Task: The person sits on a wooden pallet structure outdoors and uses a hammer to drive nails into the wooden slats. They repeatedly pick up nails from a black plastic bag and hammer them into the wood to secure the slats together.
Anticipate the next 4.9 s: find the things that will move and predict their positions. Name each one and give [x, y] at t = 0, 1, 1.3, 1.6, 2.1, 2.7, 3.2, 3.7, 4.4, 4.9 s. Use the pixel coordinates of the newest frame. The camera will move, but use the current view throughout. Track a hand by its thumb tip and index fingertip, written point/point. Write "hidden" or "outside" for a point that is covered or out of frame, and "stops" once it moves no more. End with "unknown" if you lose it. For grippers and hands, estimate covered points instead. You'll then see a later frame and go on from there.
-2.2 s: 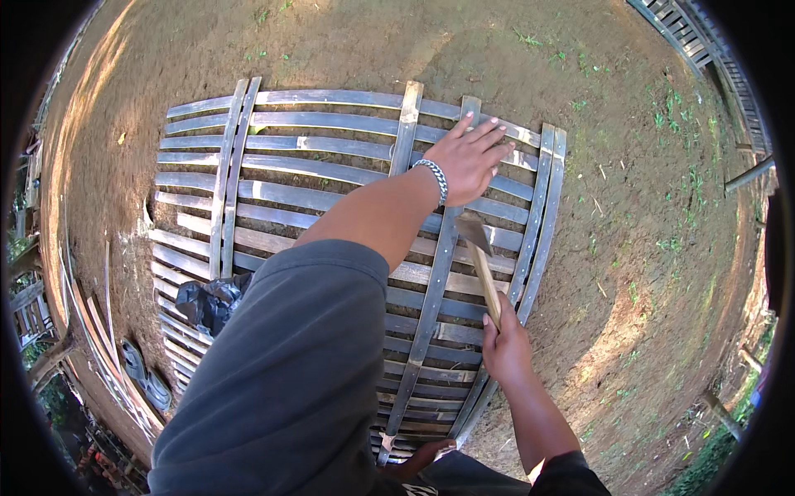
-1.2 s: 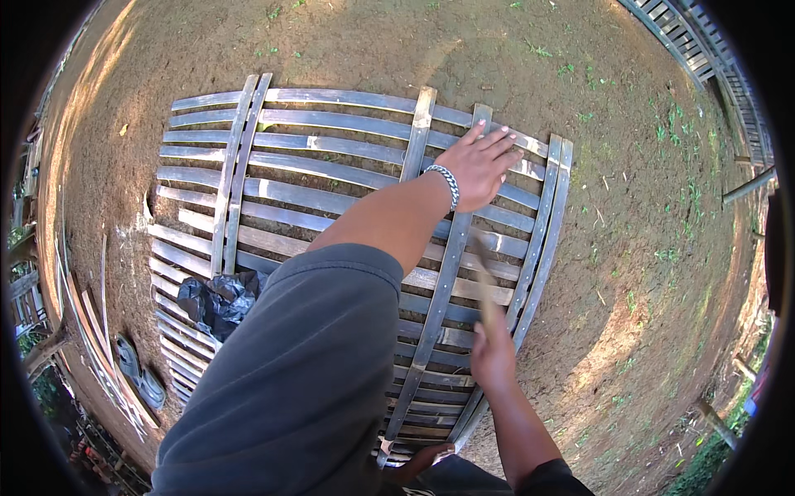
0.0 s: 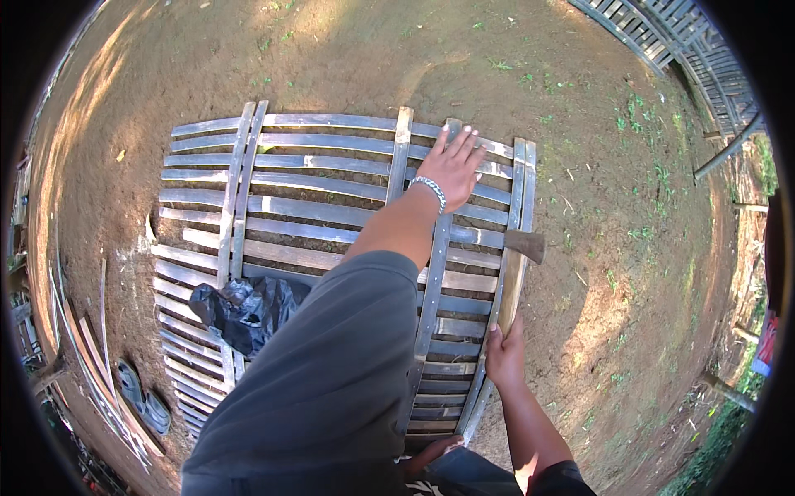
wooden-handled hammer: [514, 278] [492, 287] [492, 287] [491, 287] [490, 287] [491, 286] [489, 288] [482, 246] [479, 233] [485, 218]
small metal nail: hidden hidden hidden hidden [332, 279] [447, 208] stops
left hand: [475, 176]/[481, 148] [269, 314]/[264, 314] [263, 310]/[262, 309] [248, 302]/[244, 297] [328, 276]/[325, 270] [443, 208]/[438, 203] [441, 206]/[437, 208] [442, 212]/[441, 210] stops
right hand: [493, 324]/[504, 307] [463, 322]/[470, 316] [462, 322]/[471, 318] [461, 322]/[471, 313] [460, 323]/[472, 311] [459, 323]/[472, 311] [459, 330]/[470, 316] [485, 297]/[493, 269] [496, 281]/[500, 253] [498, 275]/[503, 246]

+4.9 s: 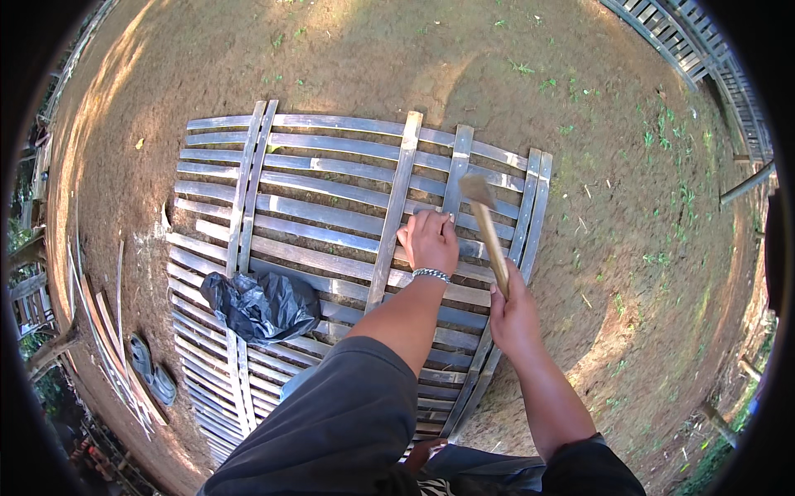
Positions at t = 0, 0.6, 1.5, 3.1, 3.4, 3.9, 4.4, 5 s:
wooden-handled hammer: [487, 231] [490, 243] [490, 258] [495, 233] [475, 240] [525, 265] [486, 241] [510, 286]
left hand: [448, 222]/[447, 220] [449, 221]/[448, 219] [458, 261]/[423, 229] [461, 264]/[426, 231] [459, 261]/[424, 228] [460, 260]/[425, 227] [461, 265]/[428, 231] [455, 321]/[447, 271]
right hand: [494, 290]/[503, 261] [492, 298]/[501, 270] [489, 312]/[500, 284] [489, 284]/[502, 259] [479, 291]/[490, 265] [485, 290]/[498, 264] [479, 292]/[489, 265] [476, 312]/[488, 310]

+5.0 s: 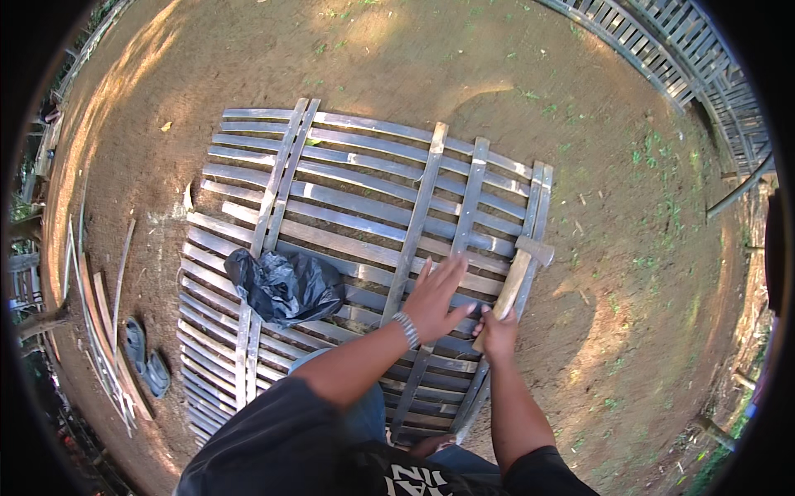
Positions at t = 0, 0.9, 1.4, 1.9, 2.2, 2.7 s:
small metal nail: hidden hidden hidden hidden [274, 282] [407, 231]
left hand: [469, 306]/[463, 260] [294, 296]/[293, 295] [287, 291]/[287, 292] [284, 290]/[284, 287] [277, 285]/[272, 280] [405, 237]/[405, 222]

